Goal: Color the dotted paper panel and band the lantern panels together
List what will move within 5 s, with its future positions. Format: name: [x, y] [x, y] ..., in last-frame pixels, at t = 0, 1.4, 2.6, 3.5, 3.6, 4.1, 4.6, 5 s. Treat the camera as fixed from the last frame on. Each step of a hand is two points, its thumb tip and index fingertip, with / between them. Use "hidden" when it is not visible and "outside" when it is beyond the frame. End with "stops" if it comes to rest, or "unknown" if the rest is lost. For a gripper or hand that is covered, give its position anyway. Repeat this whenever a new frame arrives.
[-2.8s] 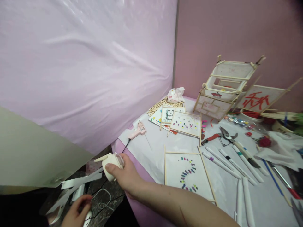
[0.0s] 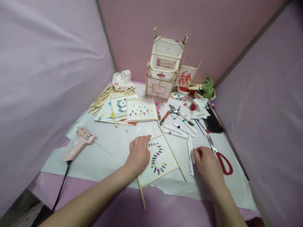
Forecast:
stick-framed paper panel with S-shaped dots: [157, 159] [150, 163] [153, 161] stops
white marker with yellow tip: [192, 149] [173, 137] [159, 142] stops
left hand: [143, 151]/[151, 138] [139, 143]/[141, 151] [142, 142]/[145, 147] stops
right hand: [195, 150]/[196, 154] [173, 135]/[174, 136] [158, 140]/[159, 144] stops

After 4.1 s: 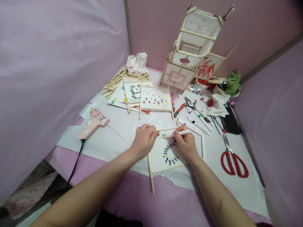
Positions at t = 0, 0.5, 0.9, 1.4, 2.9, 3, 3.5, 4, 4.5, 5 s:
white marker with yellow tip: [178, 133] [176, 133] [178, 133] [177, 133] [184, 133] [195, 134] [196, 157] [187, 155] [200, 146] [203, 122]
left hand: [158, 130]/[159, 136] [158, 130]/[159, 136] [158, 130]/[159, 136] [158, 131]/[160, 136] [157, 130]/[159, 134] [155, 130]/[158, 131] [165, 144]/[167, 143] [169, 154]/[169, 156] [172, 153]/[175, 141] [166, 144]/[168, 142]
right hand: [175, 131]/[176, 136] [175, 131]/[175, 136] [175, 131]/[176, 136] [175, 131]/[176, 135] [182, 130]/[182, 134] [194, 131]/[193, 135] [192, 156]/[192, 155] [182, 155]/[182, 154] [199, 145]/[197, 143] [206, 127]/[200, 122]

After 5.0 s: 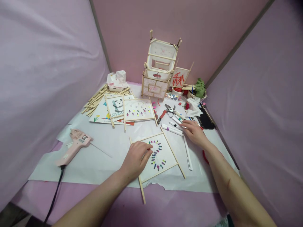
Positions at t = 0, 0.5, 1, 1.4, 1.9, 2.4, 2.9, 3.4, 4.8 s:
white marker with green band: [180, 119] [180, 119] [180, 119] [180, 119] [180, 119] [182, 122] [176, 127] [164, 156] [177, 128]
left hand: [151, 151]/[154, 149] [150, 150]/[152, 150] [149, 149]/[151, 150] [144, 146]/[147, 146] [145, 145]/[148, 146] [144, 145]/[146, 146] [141, 145]/[141, 137] [154, 157]/[155, 155] [150, 150]/[150, 144]
right hand: [186, 128]/[180, 125] [191, 123]/[188, 120] [180, 129]/[179, 129] [176, 132]/[176, 131] [185, 126]/[183, 126] [190, 124]/[188, 126] [182, 134]/[182, 132] [163, 155]/[164, 153] [192, 122]/[191, 122]

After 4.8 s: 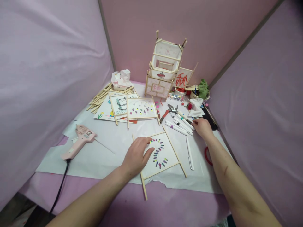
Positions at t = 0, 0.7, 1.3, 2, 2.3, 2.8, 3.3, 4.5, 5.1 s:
stick-framed paper panel with S-shaped dots: [157, 155] [156, 155] [156, 155] [153, 159] stops
white marker with blue band: [195, 124] [168, 148] [189, 126] [178, 143] [162, 141] [160, 143] stops
left hand: [153, 148]/[153, 141] [157, 153]/[153, 155] [153, 151]/[143, 164] [145, 142]/[147, 137] [143, 150]/[147, 137] stops
right hand: [194, 123]/[193, 123] [171, 150]/[170, 148] [180, 123]/[182, 133] [174, 141]/[173, 144] [158, 141]/[159, 142] [155, 143]/[156, 145] stops

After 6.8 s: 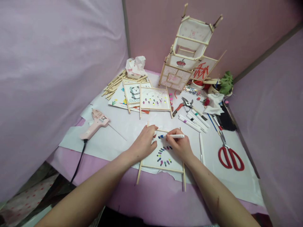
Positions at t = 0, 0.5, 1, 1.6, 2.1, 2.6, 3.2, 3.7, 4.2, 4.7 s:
stick-framed paper panel with S-shaped dots: [163, 151] [163, 151] [163, 151] [164, 151] [164, 151] [164, 151] [166, 149] [165, 149] [165, 150] [169, 153]
white marker with blue band: [172, 136] [173, 135] [172, 136] [182, 143] [179, 141] [177, 140] [202, 119] stops
plain white marker: [202, 149] [202, 149] [202, 149] [202, 149] [202, 149] [202, 149] [202, 149] [205, 157] [201, 149] [200, 122]
left hand: [154, 141]/[160, 130] [154, 141]/[160, 130] [154, 141]/[160, 129] [160, 141]/[163, 141] [164, 145]/[164, 142] [163, 144]/[163, 144] [162, 139]/[162, 130] [153, 133]/[157, 128] [155, 140]/[162, 132] [154, 137]/[155, 136]
right hand: [168, 135]/[168, 137] [169, 135]/[169, 136] [169, 135]/[169, 137] [180, 141]/[178, 142] [175, 139]/[175, 141] [174, 137]/[174, 141] [214, 121]/[212, 120] [204, 145]/[200, 138] [193, 140]/[194, 135] [187, 127]/[185, 127]

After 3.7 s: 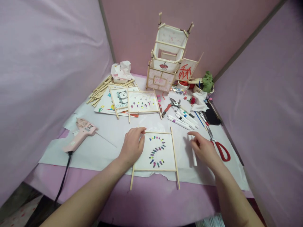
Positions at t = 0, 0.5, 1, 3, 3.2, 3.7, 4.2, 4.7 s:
stick-framed paper panel with S-shaped dots: [155, 151] [155, 152] [160, 155] stops
white marker with black band: hidden hidden hidden [191, 133] [176, 134] [172, 136] stops
plain white marker: [194, 153] [187, 146] [185, 121] hidden [195, 146] stops
left hand: [142, 136]/[146, 131] [145, 143]/[151, 135] [144, 140]/[145, 139] [159, 151]/[155, 154] [157, 153]/[156, 153] stops
right hand: [192, 142]/[188, 136] [179, 139]/[181, 134] [174, 127]/[172, 127] [186, 130]/[188, 130] [169, 133]/[171, 136] [166, 136]/[168, 138] stops

